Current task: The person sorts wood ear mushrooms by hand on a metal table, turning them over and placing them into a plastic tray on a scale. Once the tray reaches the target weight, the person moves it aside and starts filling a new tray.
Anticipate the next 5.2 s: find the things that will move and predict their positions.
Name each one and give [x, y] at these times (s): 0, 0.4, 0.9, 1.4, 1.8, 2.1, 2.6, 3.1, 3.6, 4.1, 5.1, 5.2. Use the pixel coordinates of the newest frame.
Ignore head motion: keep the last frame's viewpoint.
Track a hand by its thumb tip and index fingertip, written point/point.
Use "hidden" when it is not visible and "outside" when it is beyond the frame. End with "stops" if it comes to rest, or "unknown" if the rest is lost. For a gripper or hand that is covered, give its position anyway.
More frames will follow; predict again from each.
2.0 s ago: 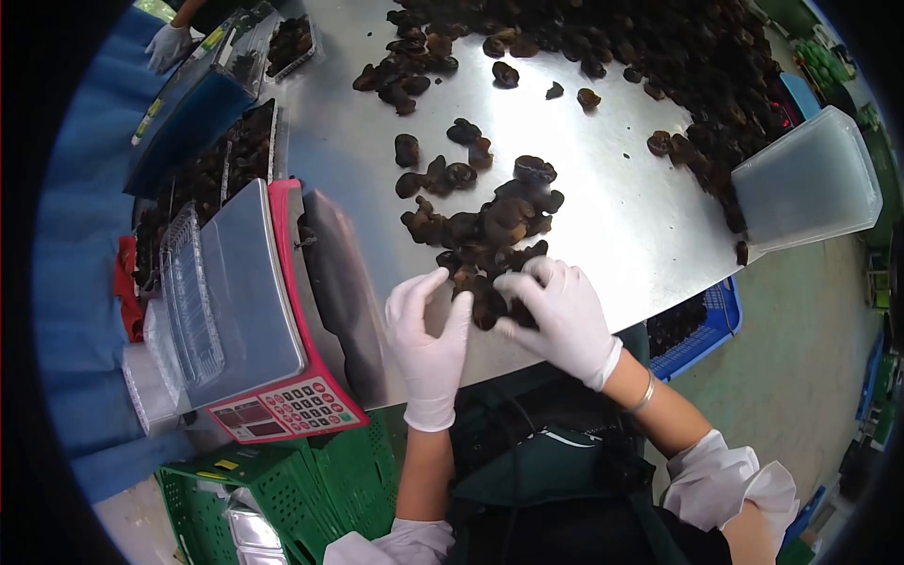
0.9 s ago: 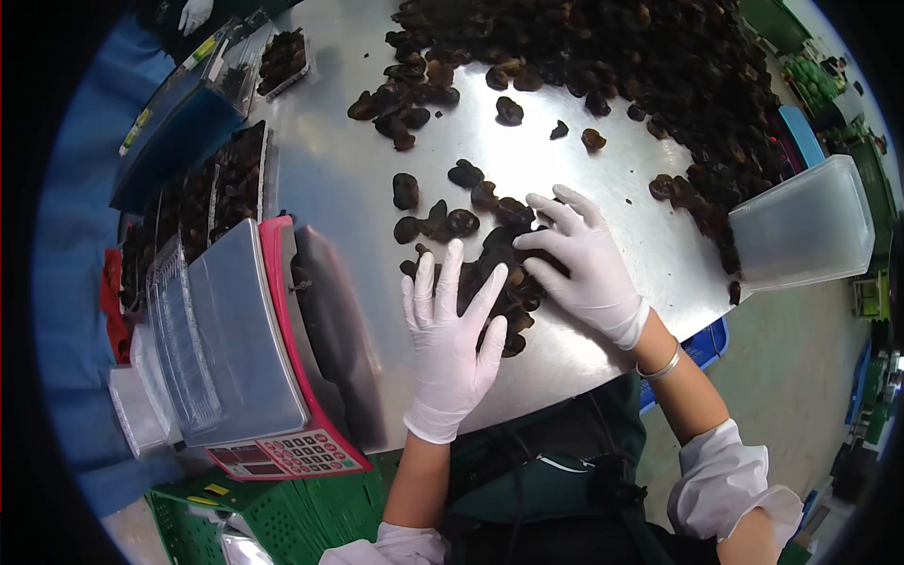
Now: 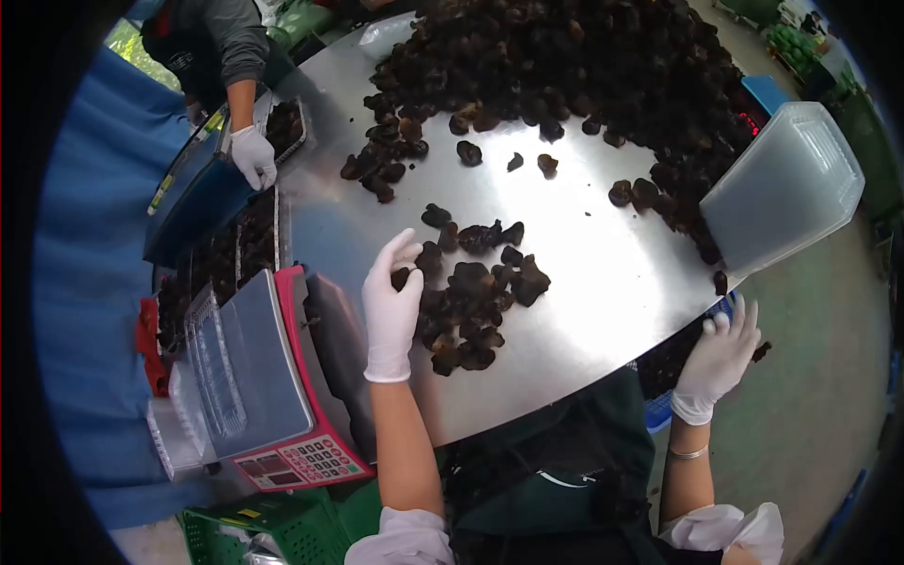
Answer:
clear plastic tray: [216, 362] [216, 362] [216, 362] [216, 362] [216, 362] [216, 362] [254, 377] [263, 380] [271, 373] stops
handful of wood ear mushrooms: [469, 297] [454, 311] [455, 311] [436, 290] [366, 295] [201, 344] [237, 382] [245, 397] stops
left hand: [416, 274]/[409, 232] [393, 309]/[377, 275] [444, 368]/[359, 312] [445, 335]/[392, 264] [371, 334]/[328, 271] [212, 382]/[178, 336] [241, 424]/[205, 386] [258, 461]/[217, 407] [302, 461]/[277, 448] [453, 422]/[449, 412] [458, 427]/[452, 415] [460, 428]/[454, 415]
right hand: [750, 328]/[742, 294] [468, 264]/[461, 229] [517, 347]/[483, 237] [464, 322]/[416, 257] [379, 338]/[321, 284] [222, 375]/[181, 341] [248, 377]/[227, 354] [262, 373]/[237, 337] [325, 283]/[307, 262] [248, 383]/[231, 383] [247, 373]/[237, 372] [248, 369]/[237, 367]

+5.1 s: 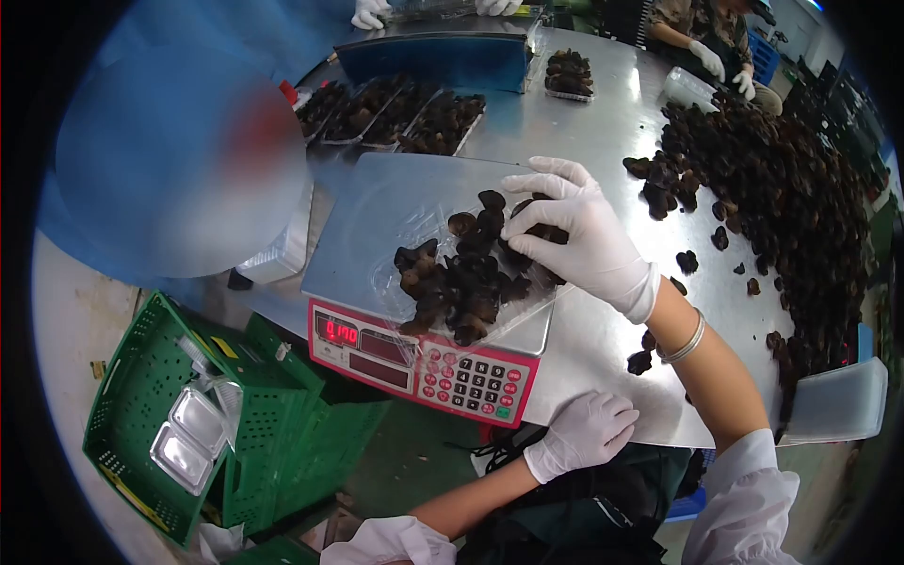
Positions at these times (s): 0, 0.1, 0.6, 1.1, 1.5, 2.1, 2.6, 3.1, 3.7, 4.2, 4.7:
left hand: [627, 428]/[633, 416] [627, 429]/[633, 416] [626, 432]/[631, 418] [624, 434]/[630, 417] [623, 431]/[623, 421] [548, 416]/[568, 386] [438, 313]/[438, 266] [518, 326]/[535, 287] [647, 386]/[652, 325] [666, 374]/[668, 349] [656, 351]/[654, 347]
right hand: [518, 252]/[511, 242] [521, 250]/[514, 237] [510, 273]/[484, 271] [578, 171]/[541, 161] [448, 299]/[441, 282] [689, 232]/[670, 219] [723, 316]/[706, 317] [760, 493]/[767, 485] [685, 399]/[725, 345] [680, 387]/[697, 361] [691, 371]/[695, 360]

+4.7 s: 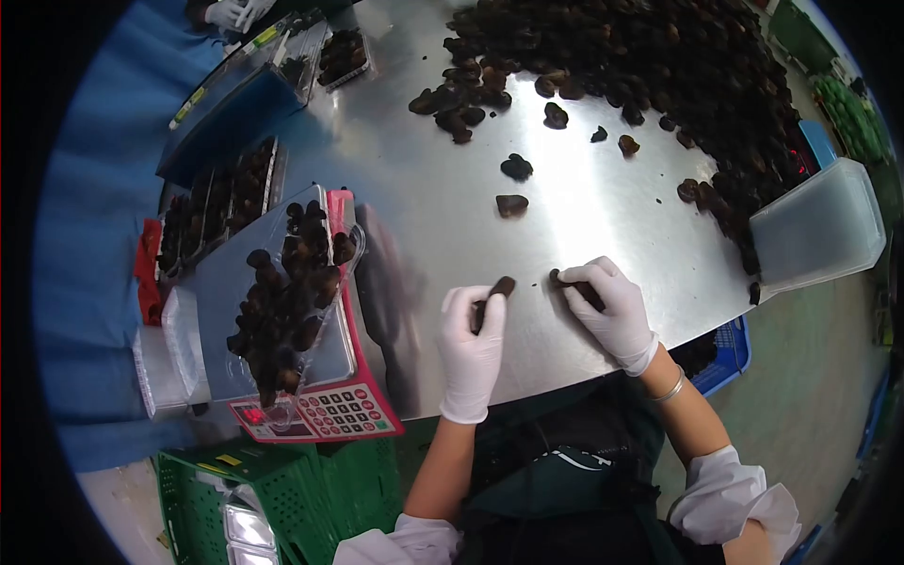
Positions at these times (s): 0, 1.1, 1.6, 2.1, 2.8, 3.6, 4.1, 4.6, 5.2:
handful of wood ear mushrooms: hidden hidden hidden hidden [455, 97] [491, 146] [526, 207] stops
left hand: [498, 298]/[494, 294] [454, 373]/[462, 358] [481, 320]/[491, 309] [482, 314]/[487, 301] [498, 322]/[503, 310] [503, 320]/[506, 305] [498, 308]/[493, 284] stops
right hand: [567, 292]/[563, 279] [455, 344]/[439, 289] [515, 228]/[522, 160] [312, 250]/[290, 228] [567, 180]/[577, 135] [476, 157]/[469, 143] [606, 227]/[591, 206] [594, 263]/[586, 224] [577, 291]/[583, 257]

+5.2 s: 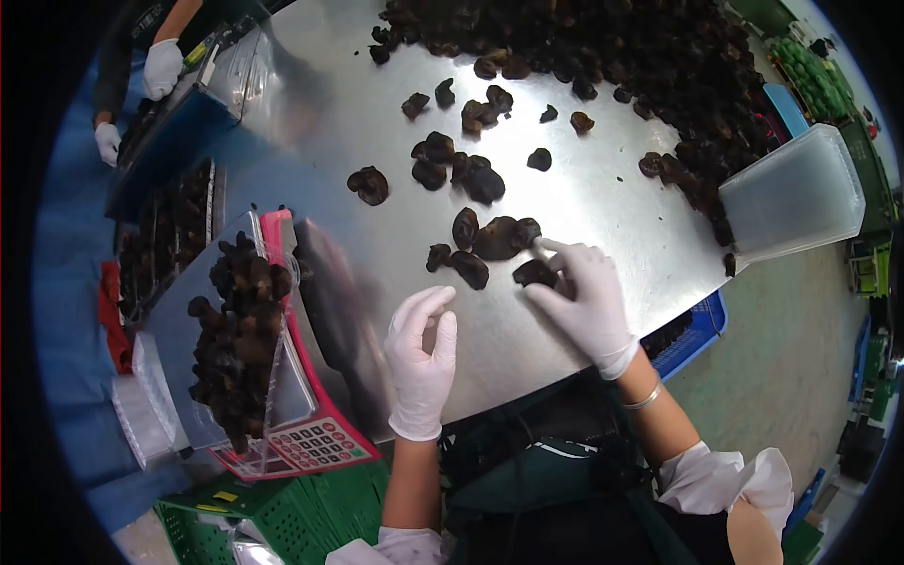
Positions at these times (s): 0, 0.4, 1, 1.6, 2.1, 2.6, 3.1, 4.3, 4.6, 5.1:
handful of wood ear mushrooms: [477, 223] [482, 214] [453, 216] [431, 239] [436, 244] [457, 247] [451, 266] [190, 388] [175, 421] [175, 421]
left hand: [450, 314]/[451, 293] [492, 259]/[472, 214] [413, 239]/[385, 206] [374, 231]/[345, 209] [350, 228]/[325, 211] [404, 208]/[407, 199] [409, 260]/[398, 215] [234, 408]/[177, 352] [244, 435]/[174, 381] [160, 424]/[144, 409]
right hand: [539, 289]/[542, 251] [625, 223]/[630, 196] [428, 184]/[418, 143] [452, 208]/[435, 185] [423, 122]/[422, 121] [500, 237]/[480, 219] [493, 264]/[467, 227] [247, 319]/[193, 299] [243, 302]/[194, 289] [248, 363]/[216, 350]

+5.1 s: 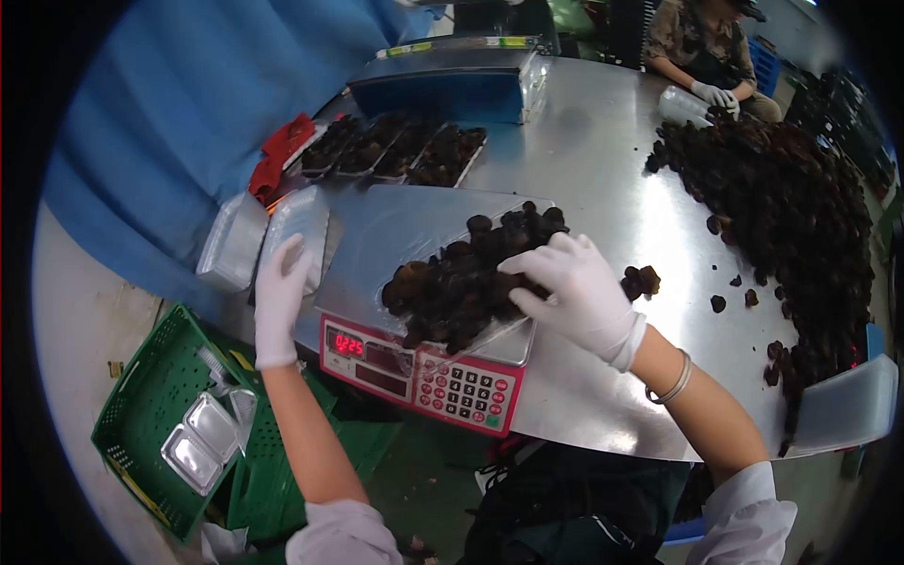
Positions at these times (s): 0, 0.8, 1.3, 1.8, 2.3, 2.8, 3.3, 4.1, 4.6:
clear plastic tray: [297, 234] [296, 238] [238, 208] [654, 168] [613, 335] [607, 351] [610, 352] [612, 362] [612, 362]
small clump of wood ear mushrooms: [640, 282] [640, 282] [640, 282] [631, 274] [668, 295] [625, 332] stops
left hand: [313, 261]/[301, 237] [305, 245]/[300, 250] [228, 230]/[229, 225] [610, 299]/[617, 298] [649, 390]/[639, 377] [627, 412]/[636, 393] [625, 414]/[631, 400] stops
right hand: [521, 294]/[509, 265] [712, 347]/[705, 342] [660, 357]/[677, 326] [630, 281]/[640, 264] [665, 302]/[667, 289] [521, 252]/[528, 217] [576, 166]/[578, 172] [529, 322]/[514, 297] [492, 241]/[477, 222]

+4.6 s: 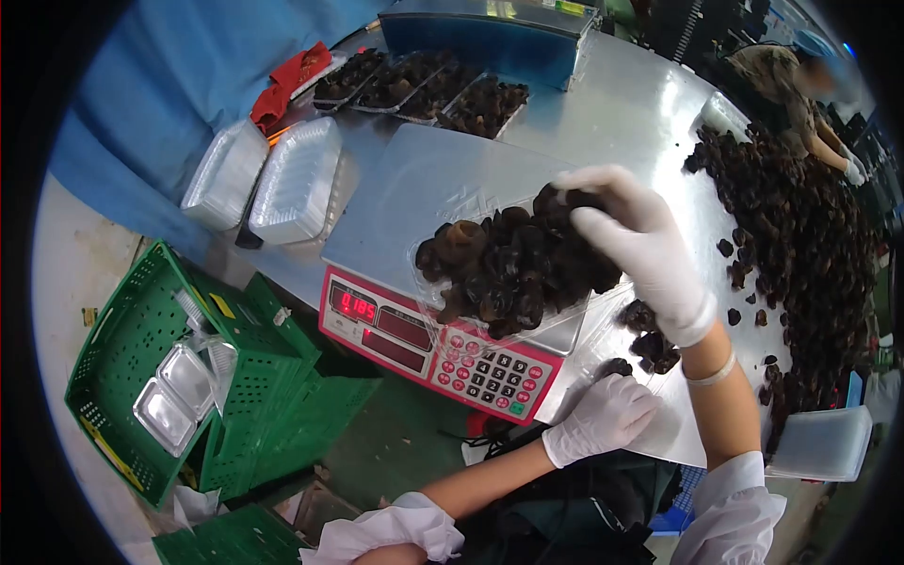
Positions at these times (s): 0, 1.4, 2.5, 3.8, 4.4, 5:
clear plastic tray: [520, 263] [520, 263] [578, 134] [615, 147] stops
clear plastic tray: [633, 353] [633, 353] [633, 353] [679, 316] [526, 215] [661, 271]
small clump of wood ear mushrooms: [647, 336] [647, 336] [647, 336] [692, 334] [524, 221] [663, 264]
left hand: [648, 414]/[653, 404] [482, 310]/[467, 216] [542, 131]/[538, 127] [661, 396]/[684, 303] [480, 291]/[466, 196] [707, 399]/[730, 365]
right hand: [579, 220]/[562, 193] [614, 273]/[622, 188] [618, 127]/[613, 134] [716, 363]/[729, 332] [776, 385]/[781, 379] [776, 395]/[779, 385]

